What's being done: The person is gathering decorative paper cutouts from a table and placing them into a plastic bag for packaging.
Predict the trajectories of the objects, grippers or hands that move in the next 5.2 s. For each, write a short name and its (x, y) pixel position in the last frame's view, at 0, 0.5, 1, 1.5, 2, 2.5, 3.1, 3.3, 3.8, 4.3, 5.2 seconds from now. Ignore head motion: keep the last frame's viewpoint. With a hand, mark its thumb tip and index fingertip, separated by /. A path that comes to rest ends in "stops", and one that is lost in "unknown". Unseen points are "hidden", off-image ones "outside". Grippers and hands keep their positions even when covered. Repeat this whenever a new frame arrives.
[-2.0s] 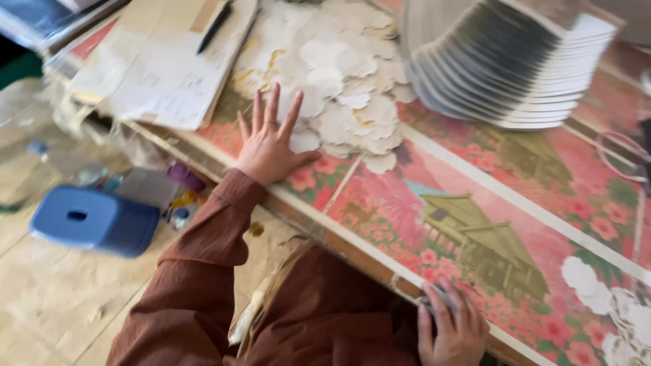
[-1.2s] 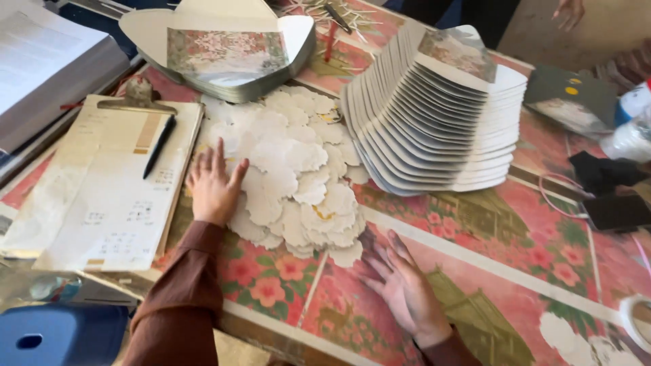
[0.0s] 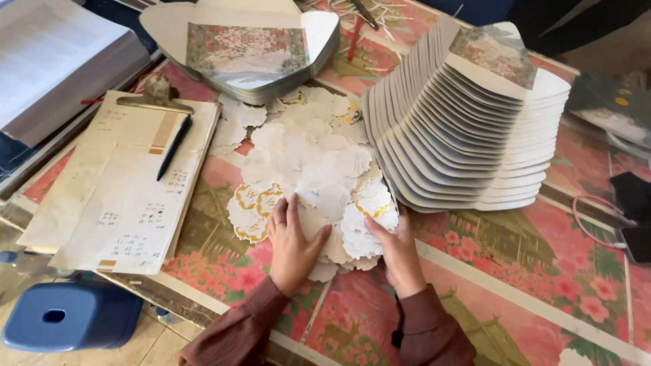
thick bunch of white paper cutouts: (351, 229) (365, 264) (403, 295) (441, 306) (439, 313) (420, 312) (417, 301) (417, 309) (434, 326) (438, 329) (443, 314)
large pile of white paper cutouts: (305, 168) (313, 179) (323, 183) stops
gold-bordered paper cutouts: (254, 208) (264, 236) (260, 227) stops
left hand: (331, 230)/(295, 196) (355, 240)/(358, 208) (392, 279)/(402, 244) (421, 288)/(422, 243) (451, 290)/(441, 244) (442, 285)/(427, 232) (432, 241)/(426, 240) (410, 216)/(405, 199) (447, 278)/(428, 238) (444, 282)/(439, 250) (445, 321)/(441, 267)
right hand: (370, 225)/(400, 208) (390, 259)/(412, 232) (427, 283)/(443, 257) (477, 326)/(491, 310) (468, 313)/(474, 297) (455, 306)/(454, 275) (461, 319)/(461, 286) (461, 322)/(469, 285) (473, 297)/(467, 287) (480, 328)/(484, 292) (472, 346)/(476, 316)

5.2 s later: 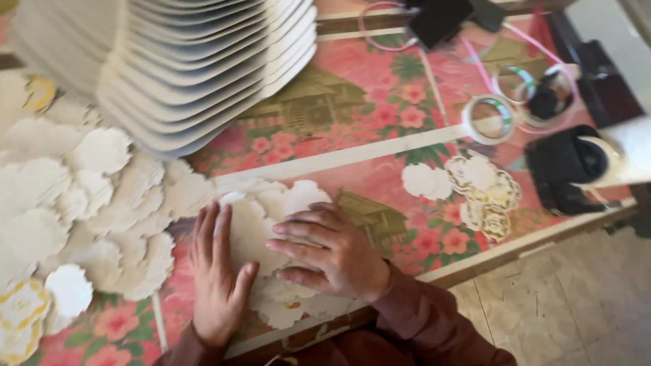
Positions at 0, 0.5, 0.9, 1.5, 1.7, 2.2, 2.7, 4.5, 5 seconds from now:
thick bunch of white paper cutouts: (273, 242) (288, 254) (295, 251) (279, 256) (281, 252) (270, 248) (272, 253) (279, 249) (295, 299)
left hand: (254, 264)/(225, 210) (261, 263)/(231, 211) (290, 248)/(252, 206) (254, 237)/(243, 216) (238, 232)/(234, 211) (215, 231)/(215, 221) (249, 235)/(249, 219) unknown
right hand: (278, 276)/(268, 244) (314, 221)/(317, 190) (303, 233)/(319, 201) (293, 236)/(288, 200) (301, 224)/(296, 192) (291, 237)/(286, 204) (274, 238)/(272, 199) (263, 305)/(304, 252) (310, 296)/(321, 254)

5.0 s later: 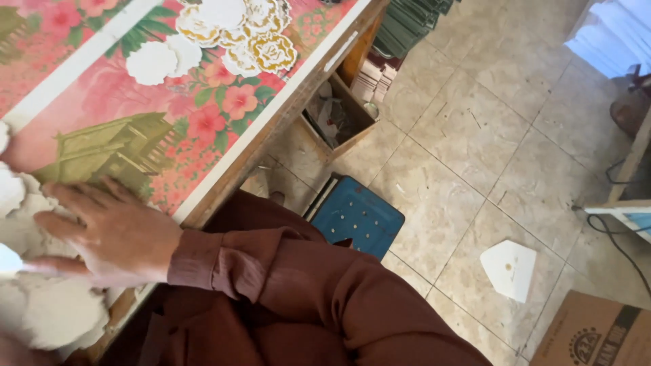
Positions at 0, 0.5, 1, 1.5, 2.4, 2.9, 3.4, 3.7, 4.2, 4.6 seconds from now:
thick bunch of white paper cutouts: (46, 285) (27, 281) (19, 269) outside outside outside outside stops
right hand: (40, 271)/(40, 220) (60, 226)/(56, 203) (12, 234)/(5, 192) outside outside outside outside outside outside outside

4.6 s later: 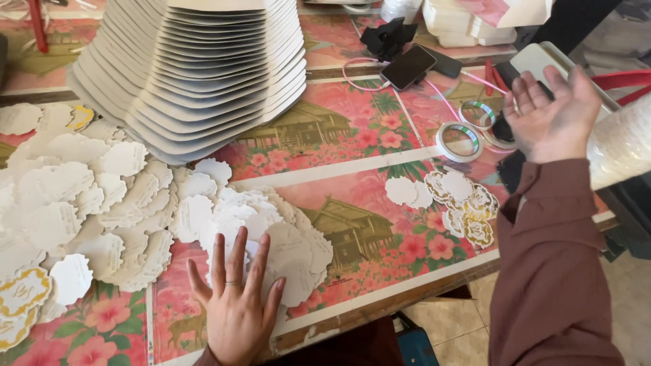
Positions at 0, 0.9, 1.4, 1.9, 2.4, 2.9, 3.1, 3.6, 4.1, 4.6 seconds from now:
thick bunch of white paper cutouts: (267, 244) (267, 244) (267, 244) (260, 262) (267, 252) (300, 170) (277, 200) (280, 189) (296, 174) (347, 173)
clear plastic bag: hidden outside (184, 102) (186, 225) (213, 211) (171, 221) (214, 206) (182, 238) (184, 244) (220, 198)
left hand: (283, 279)/(266, 238) (166, 269)/(173, 244) (195, 173)/(93, 105) (181, 285)/(159, 259) (221, 265)/(219, 256) (104, 240)/(88, 185) (164, 218)/(141, 167) (199, 273)/(116, 255) (152, 276)/(101, 234) (183, 203)/(177, 188)
right hand: (574, 73)/(549, 71) outside (232, 174)/(211, 170) (276, 261)/(289, 196) (258, 224)/(253, 201) (310, 182)/(330, 158) (290, 214)/(283, 174) (295, 196)/(293, 159) (304, 179)/(309, 150) (370, 154)/(350, 140)

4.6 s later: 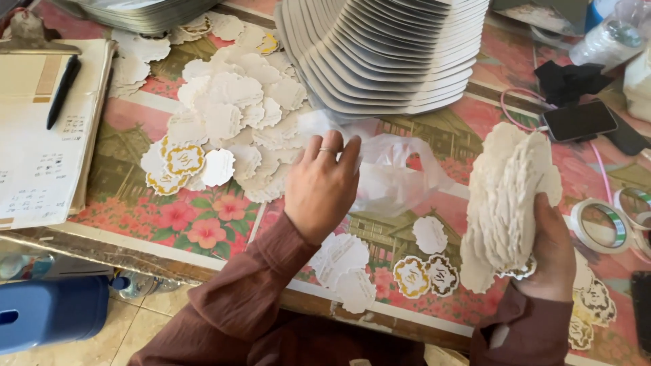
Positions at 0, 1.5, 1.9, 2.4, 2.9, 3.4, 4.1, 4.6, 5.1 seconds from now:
thick bunch of white paper cutouts: (509, 203) (390, 232) (360, 254) (373, 225) (393, 194) (372, 154) (370, 169) stops
clear plastic bag: (381, 168) (351, 164) (328, 168) (331, 170) (380, 168) (407, 158) (409, 185) (405, 182) (401, 176)
small bunch of white paper cutouts: (344, 269) (344, 269) (344, 269) (344, 269) (344, 269) (344, 269) (364, 260) (374, 246) (435, 275)
left hand: (349, 157)/(353, 143) (307, 216)/(329, 181) (338, 213)/(354, 208) (337, 219)/(335, 199) (354, 250)/(356, 225) (391, 185)/(391, 169) (357, 292)/(363, 233) (362, 269)/(379, 230) (399, 263)/(413, 252)
right hand: (541, 197)/(515, 172) (403, 199)/(399, 188) (347, 223)/(351, 207) (373, 197)/(369, 182) (418, 173)/(392, 180) (412, 157)/(415, 154) (439, 283)/(426, 218) (458, 272)/(463, 265) (433, 293)/(450, 268)

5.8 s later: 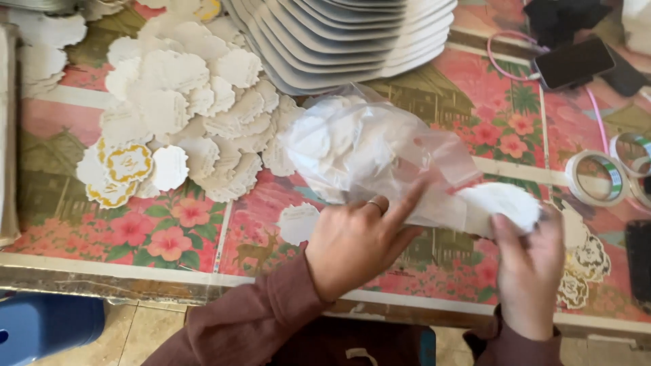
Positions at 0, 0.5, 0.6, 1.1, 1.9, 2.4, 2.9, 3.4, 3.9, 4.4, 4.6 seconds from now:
clear plastic bag: (376, 158) (392, 157) (390, 164) (371, 172) stops
gold-bordered paper cutouts: (118, 173) (118, 173) (118, 173) (151, 164) (131, 173) (85, 178) (77, 178) (107, 202) (230, 208) (227, 133) (260, 99)
cream scalloped paper cutout: hidden hidden hidden hidden hidden (141, 111) (150, 133) (199, 170) (217, 211) (216, 134) (251, 100)
left hand: (421, 226)/(416, 194) (282, 207)/(267, 173) (204, 188)/(141, 139) (152, 186)/(122, 153) (97, 188)/(99, 170) (97, 206)/(92, 190) (75, 199)/(83, 198) (67, 211)/(60, 210) (200, 226)/(186, 200) (156, 193)/(130, 154) (158, 203)/(122, 153)
right hand: (487, 218)/(501, 200) (437, 161)/(449, 137) (480, 156)/(476, 145) (263, 231)/(257, 205) (214, 198)/(208, 191) (147, 156)/(154, 157) (172, 126)/(175, 124) (214, 158)/(214, 151) (221, 207)/(228, 185) (214, 133)/(229, 103) (245, 128)/(246, 113)

